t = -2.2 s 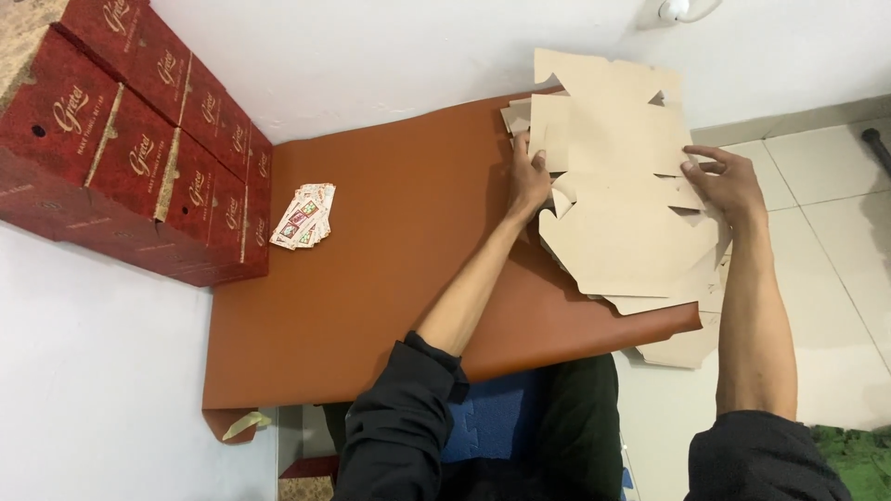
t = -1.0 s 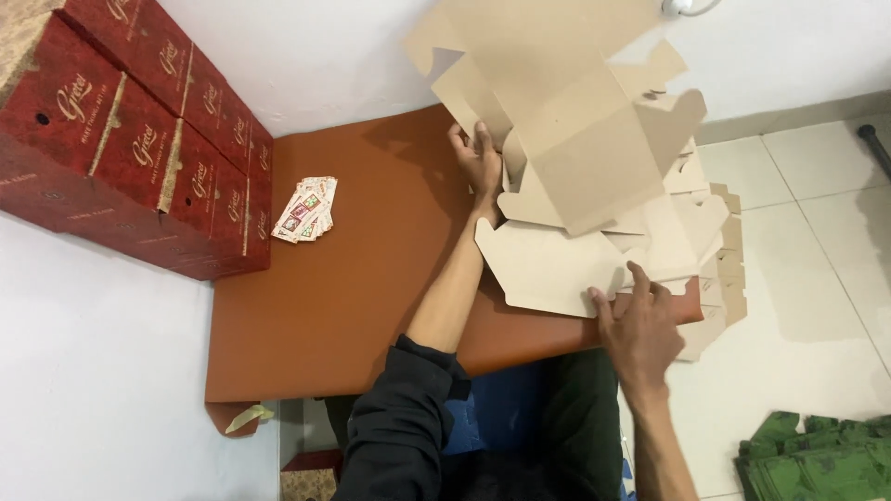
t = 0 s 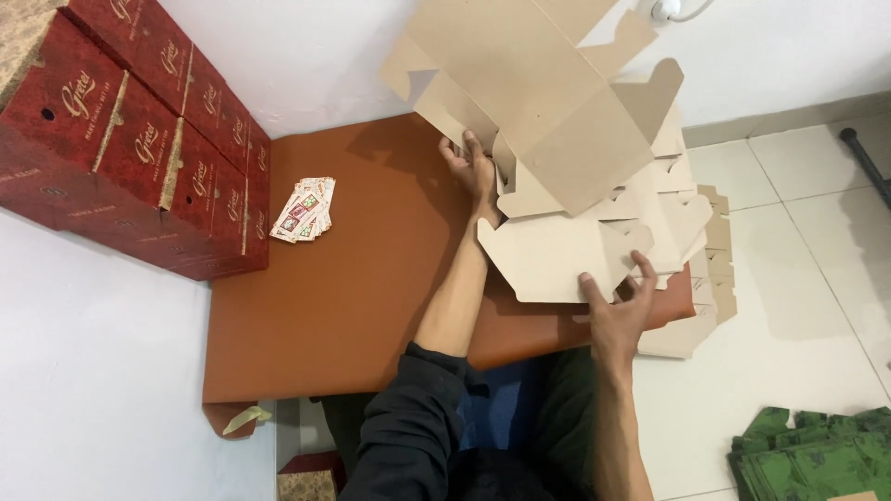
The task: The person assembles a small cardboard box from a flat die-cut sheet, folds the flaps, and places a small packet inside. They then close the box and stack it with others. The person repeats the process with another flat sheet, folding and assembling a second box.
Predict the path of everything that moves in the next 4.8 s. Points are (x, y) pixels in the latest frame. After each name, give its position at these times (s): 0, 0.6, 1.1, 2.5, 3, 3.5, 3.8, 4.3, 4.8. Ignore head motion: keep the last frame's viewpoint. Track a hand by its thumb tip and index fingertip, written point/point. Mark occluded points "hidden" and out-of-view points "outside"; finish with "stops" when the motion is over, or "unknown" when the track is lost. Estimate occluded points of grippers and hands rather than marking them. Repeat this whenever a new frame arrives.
die-cut cardboard box blank: (540, 95) (477, 81) (426, 151) (423, 202) stops
die-cut cardboard box blank: (592, 227) (618, 195) (612, 182) (605, 179) stops
left hand: (466, 130)/(448, 130) (404, 102)/(389, 97) (358, 160)/(347, 150) (441, 233)/(416, 189) (438, 235)/(416, 190) (438, 234)/(415, 189) (438, 234)/(414, 189) (438, 233)/(415, 188) (429, 224)/(417, 190)
right hand: (581, 277)/(637, 249) (657, 261)/(670, 236) (675, 250)/(695, 233) (474, 274)/(481, 219) (550, 222)/(556, 197) (545, 235)/(558, 202) (487, 257)/(495, 232) (463, 260)/(458, 257) (464, 263)/(459, 253)

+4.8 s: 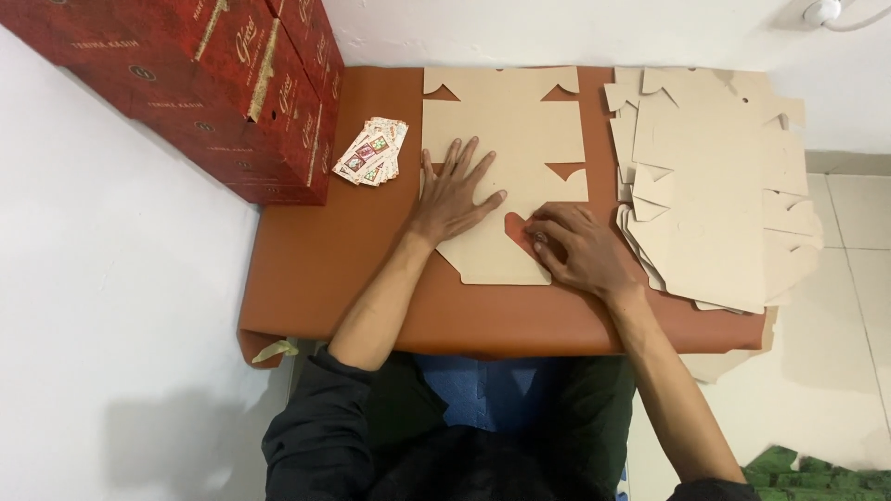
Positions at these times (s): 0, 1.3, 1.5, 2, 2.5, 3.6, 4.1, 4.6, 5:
left hand: (503, 195)/(494, 155) (507, 276)/(498, 237) (500, 276)/(499, 237) (491, 269)/(490, 231) (461, 256)/(454, 195) (491, 269)/(477, 246) (488, 270)/(476, 248) (484, 259)/(481, 246) (522, 199)/(525, 178)
right hand: (533, 244)/(529, 232) (523, 247)/(520, 225) (528, 245)/(511, 231) (513, 253)/(506, 232) (552, 238)/(552, 194) (499, 269)/(525, 244) (514, 270)/(523, 245) (537, 243)/(528, 234) (554, 216)/(571, 171)

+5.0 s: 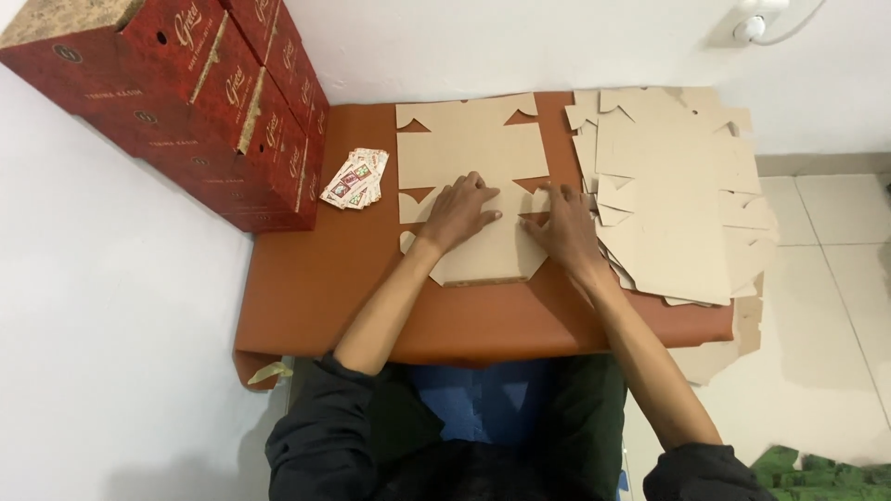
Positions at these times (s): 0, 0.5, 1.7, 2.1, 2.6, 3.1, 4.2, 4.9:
left hand: (496, 215)/(497, 196) (495, 217)/(494, 194) (471, 195)/(486, 186) (399, 179)/(396, 191) (420, 174)/(424, 170) (445, 209)/(447, 186) (452, 220)/(452, 170) (466, 280)/(469, 272)
right hand: (527, 230)/(539, 187) (545, 173)/(545, 159) (507, 203)/(504, 197) (509, 202)/(501, 204) (501, 205)/(501, 203) (496, 204)/(480, 209) (486, 217)/(478, 181) (532, 201)/(523, 201)

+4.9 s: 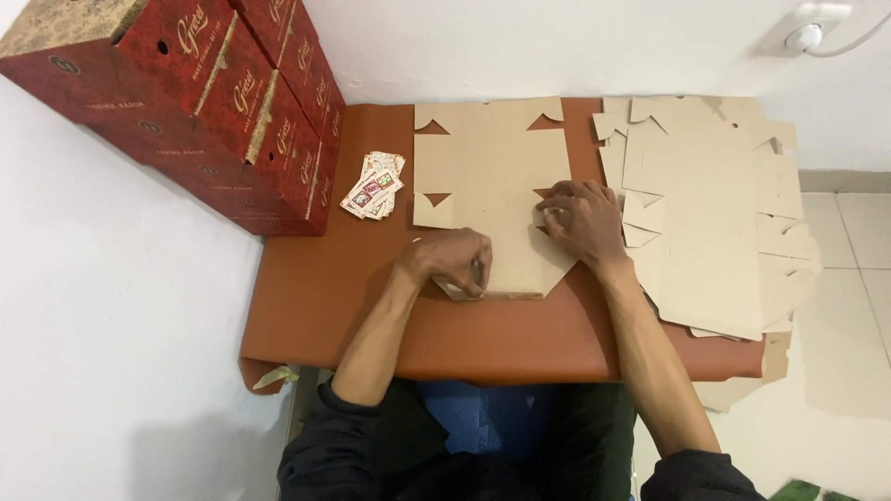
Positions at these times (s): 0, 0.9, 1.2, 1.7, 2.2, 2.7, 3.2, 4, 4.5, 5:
die-cut cardboard box blank: (491, 198) (496, 173) (499, 181) (492, 179) (491, 185) (492, 186) (493, 187) (496, 181) (495, 191) (495, 202)
left hand: (478, 297)/(482, 288) (467, 197)/(428, 136) (473, 215)/(443, 143) (466, 188)/(435, 139) (494, 214)/(473, 158) (490, 242)/(477, 179) (481, 235)/(475, 181) (469, 196)/(449, 126) (438, 180)/(456, 206) (475, 226)/(485, 200)
right hand: (552, 215)/(542, 214) (571, 179)/(574, 169) (568, 176)/(582, 154) (525, 203)/(543, 175) (495, 224)/(493, 195) (495, 233)/(495, 195) (497, 227)/(495, 196) (527, 206)/(562, 138) (577, 179)/(552, 205) (515, 222)/(511, 206)

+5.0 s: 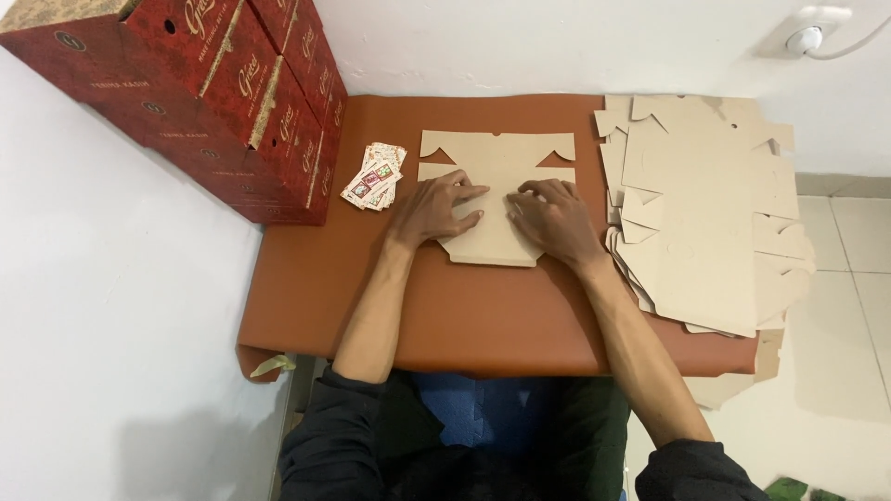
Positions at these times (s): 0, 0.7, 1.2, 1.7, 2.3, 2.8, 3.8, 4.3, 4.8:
die-cut cardboard box blank: (496, 195) (494, 195) (495, 194) (495, 193) (487, 178) (505, 191) (502, 183) (502, 176) (500, 175)
left hand: (475, 217)/(486, 192) (488, 214)/(484, 204) (502, 214)/(498, 189) (491, 217)/(498, 196) (511, 211)/(487, 179) (470, 208)/(500, 185) (484, 200)/(487, 173) (503, 218)/(490, 164) (504, 217)/(489, 165)
right hand: (515, 215)/(511, 199) (507, 211)/(503, 200) (514, 202)/(516, 200) (535, 190)/(529, 162) (515, 205)/(530, 217) (483, 251)/(481, 247) (512, 216)/(523, 192) (547, 177)/(556, 186) (585, 159)/(549, 168)

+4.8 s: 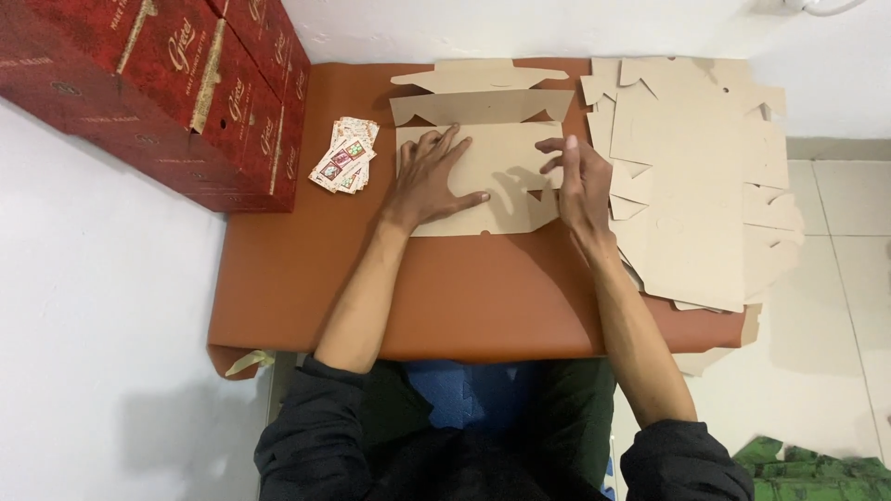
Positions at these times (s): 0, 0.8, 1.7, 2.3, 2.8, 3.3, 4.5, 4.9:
left hand: (487, 198)/(469, 142) (494, 218)/(496, 174) (495, 219)/(495, 175) (416, 153)/(405, 182) (449, 166)/(453, 178) (451, 192)/(452, 188) (436, 232)/(433, 191) (459, 184)/(471, 168)
right hand: (574, 136)/(535, 145) (521, 209)/(516, 202) (523, 219)/(521, 208) (519, 224)/(498, 218) (493, 212)/(507, 210) (470, 221)/(505, 211) (471, 220)/(504, 209) (484, 200)/(506, 200)

